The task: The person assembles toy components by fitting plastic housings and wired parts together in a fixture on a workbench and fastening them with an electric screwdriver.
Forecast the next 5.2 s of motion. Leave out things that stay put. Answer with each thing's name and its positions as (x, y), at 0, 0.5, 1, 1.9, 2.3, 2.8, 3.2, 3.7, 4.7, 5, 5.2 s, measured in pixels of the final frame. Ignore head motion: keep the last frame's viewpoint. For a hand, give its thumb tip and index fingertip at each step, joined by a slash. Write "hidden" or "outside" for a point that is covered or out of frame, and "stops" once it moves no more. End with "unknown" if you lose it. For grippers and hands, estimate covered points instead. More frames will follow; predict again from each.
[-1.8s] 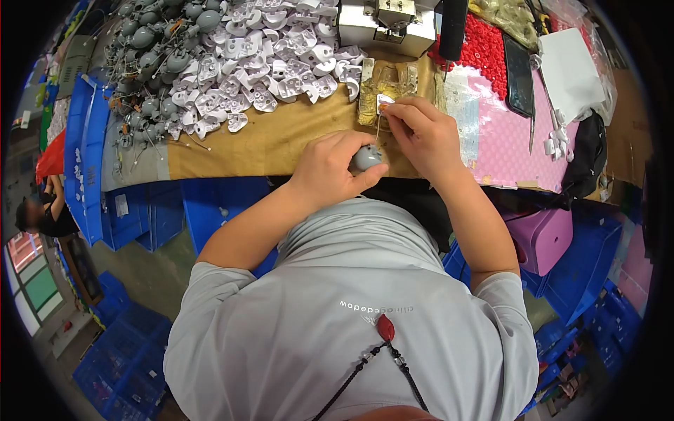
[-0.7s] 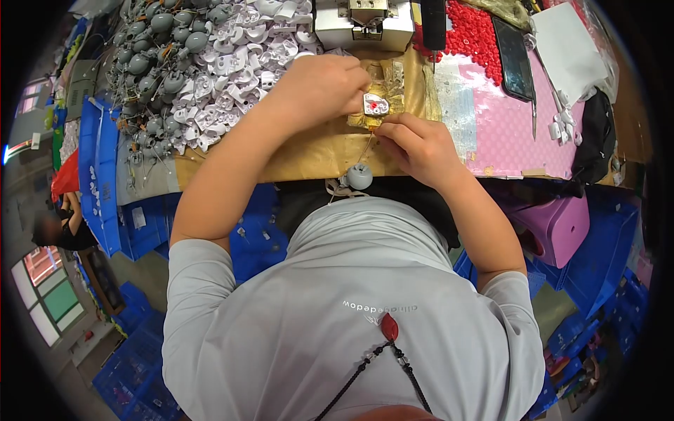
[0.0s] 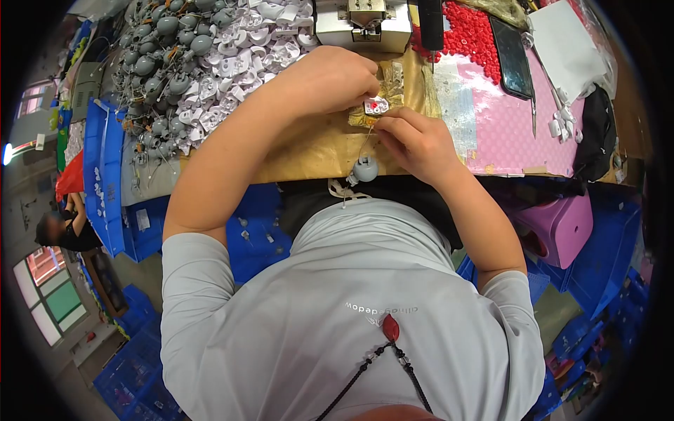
grey wired ball assembly: (364, 168) (363, 169) (362, 170) (369, 158) (367, 154) (372, 154) stops
black electric screwdriver: (431, 23) (431, 23) (431, 23) (431, 23) (431, 23) (431, 23) (431, 23) (431, 23) (431, 23) (444, 12) outside
left hand: (360, 98)/(362, 91) (353, 98)/(355, 90) (347, 100)/(358, 95) (355, 52)/(360, 40) (364, 121)/(363, 102) (369, 119)/(373, 108) (370, 122)/(377, 110) (371, 124)/(366, 119) (371, 110)/(372, 86) (372, 107)/(382, 94) (372, 111)/(381, 106)
right hand: (382, 134)/(381, 125) (381, 133)/(379, 125) (380, 135)/(380, 125) (381, 117)/(380, 107) (387, 115)/(375, 101) (425, 108)/(416, 86) (432, 94)/(427, 89) (387, 107)/(378, 90) (411, 8)/outside outside unknown

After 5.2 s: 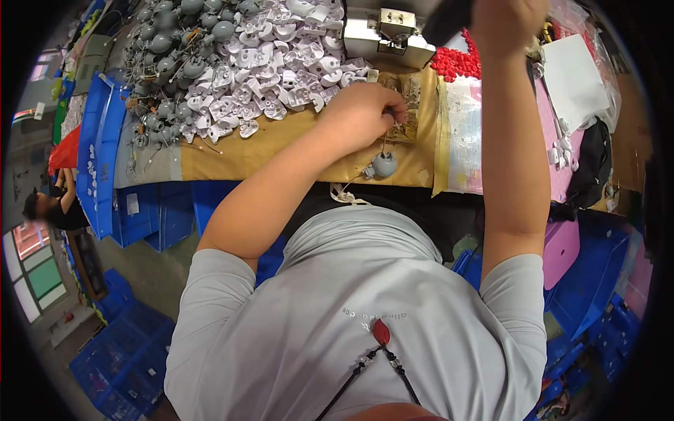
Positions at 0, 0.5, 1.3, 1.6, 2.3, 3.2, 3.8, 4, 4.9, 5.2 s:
grey wired ball assembly: (384, 164) (384, 165) (385, 164) (384, 164) (383, 163) (380, 164) (381, 161) (380, 160) (291, 169) hidden
white plastic housing: (395, 117) (396, 118) hidden hidden (390, 117) (390, 119) (390, 120) (390, 120) (281, 162) hidden
black electric screwdriver: (451, 19) (445, 53) (444, 83) (424, 92) (419, 94) (455, 57) (457, 32) stops
left hand: (387, 121)/(396, 118) (388, 121)/(390, 119) (384, 119)/(387, 107) (389, 116)/(394, 95) (396, 127)/(385, 94) (392, 131)/(401, 115) (393, 130)/(396, 109) (392, 131)/(394, 108) (282, 173)/(283, 155) (291, 147)/(285, 140)

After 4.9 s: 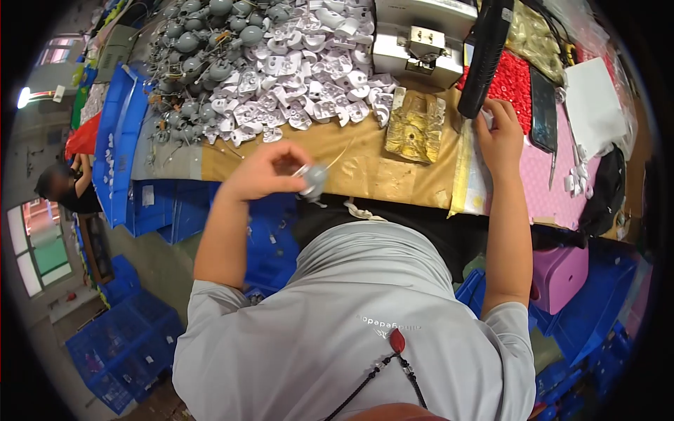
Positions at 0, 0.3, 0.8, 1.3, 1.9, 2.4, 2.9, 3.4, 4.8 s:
grey wired ball assembly: hidden hidden hidden hidden hidden outside (322, 100) (347, 130) (394, 227)
left hand: (303, 184)/(305, 167) (314, 159)/(309, 151) (388, 142)/(395, 130) (411, 150)/(416, 118) (293, 11)/(272, 7) outside/(276, 7) (332, 102)/(328, 101) (303, 107)/(313, 114) (403, 251)/(406, 226)
right hand: (479, 112)/(482, 99) (478, 112)/(482, 103) (488, 107)/(489, 98) (432, 138)/(435, 129) (418, 143)/(416, 136) (418, 144)/(417, 135) (417, 142)/(421, 130) (429, 154)/(431, 149) (420, 191)/(425, 186)

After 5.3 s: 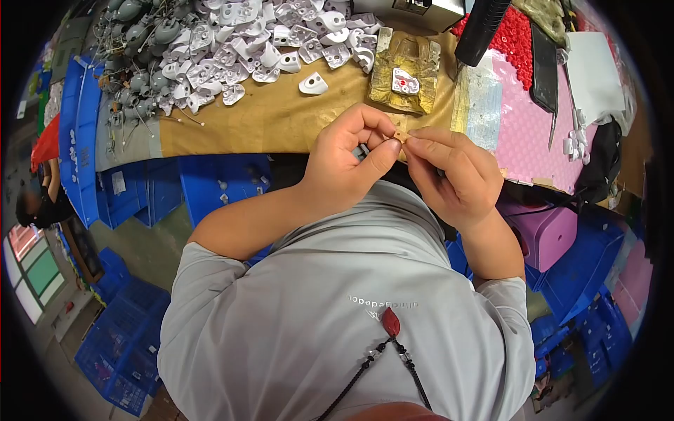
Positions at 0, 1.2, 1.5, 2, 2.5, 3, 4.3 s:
black electric screwdriver: (481, 31) (481, 31) (481, 31) (481, 31) (481, 31) (481, 31) outside
grey wired ball assembly: (369, 151) (380, 112) (386, 124) (398, 125) stops
left hand: (393, 148)/(388, 135) (366, 88)/(396, 88) (375, 108)/(379, 92) (396, 97)/(403, 90) (395, 98)/(399, 91) (395, 98)/(392, 94) (402, 88)/(402, 61)
right hand: (409, 147)/(415, 139) (420, 110)/(404, 83) (429, 106)/(406, 80) (449, 105)/(450, 83) (448, 79)/(447, 64) (416, 81)/(408, 51) unknown

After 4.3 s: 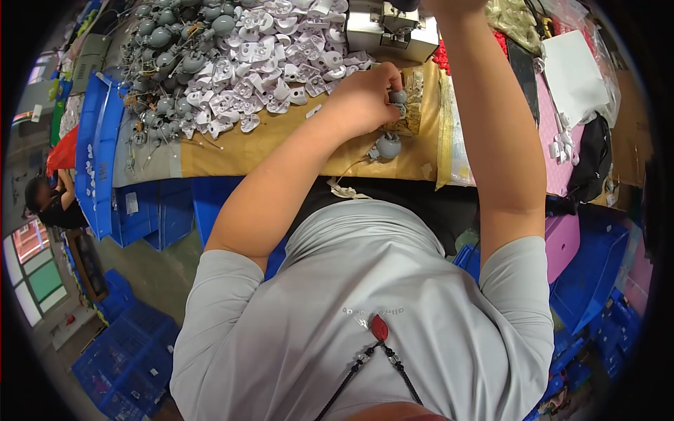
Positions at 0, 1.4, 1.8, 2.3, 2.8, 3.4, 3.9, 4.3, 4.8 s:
black electric screwdriver: (405, 4) (476, 70) (471, 65) (465, 56) (450, 67) (456, 75) (471, 80) (480, 53) (459, 17)
left hand: (391, 114)/(390, 91) (392, 117)/(390, 94) (391, 118)/(390, 94) (387, 119)/(388, 95) (393, 116)/(389, 92) (398, 127)/(385, 97) (399, 123)/(389, 94) (398, 120)/(387, 91) (396, 128)/(400, 104)

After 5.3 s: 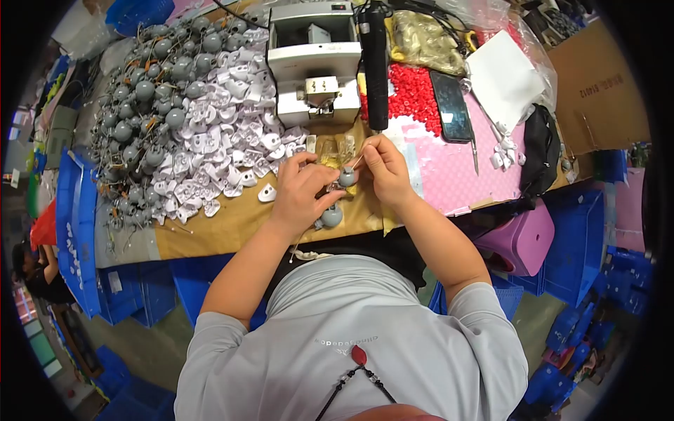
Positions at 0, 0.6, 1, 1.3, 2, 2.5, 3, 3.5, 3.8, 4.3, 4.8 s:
white plastic housing: (335, 185) (323, 181) (325, 181) (327, 182) (327, 186) (232, 297) hidden hidden hidden hidden hidden
grey wired ball assembly: (331, 215) (320, 211) (320, 210) (321, 212) (322, 211) (237, 303) hidden hidden hidden hidden hidden
white plastic housing: (268, 193) (268, 193) (268, 193) (268, 193) (268, 193) (268, 193) (294, 192) (332, 177) (334, 178) (338, 178) (327, 177)
left hand: (340, 195)/(335, 175) (324, 186)/(317, 167) (331, 189)/(322, 170) (332, 191)/(324, 172) (334, 195)/(329, 175) (228, 274)/(235, 263) (296, 197)/(296, 178) (339, 182)/(325, 174) (336, 188)/(329, 171) (338, 185)/(330, 167) (310, 178)/(310, 141)
right hand: (368, 148)/(361, 153) (389, 130)/(388, 117) (405, 123)/(393, 123) (340, 153)/(337, 153) (347, 149)/(342, 160) (430, 128)/(436, 119) (413, 117)/(412, 114) (409, 116)/(407, 113) (407, 117)/(405, 119) (376, 149)/(375, 143) (337, 181)/(333, 174)

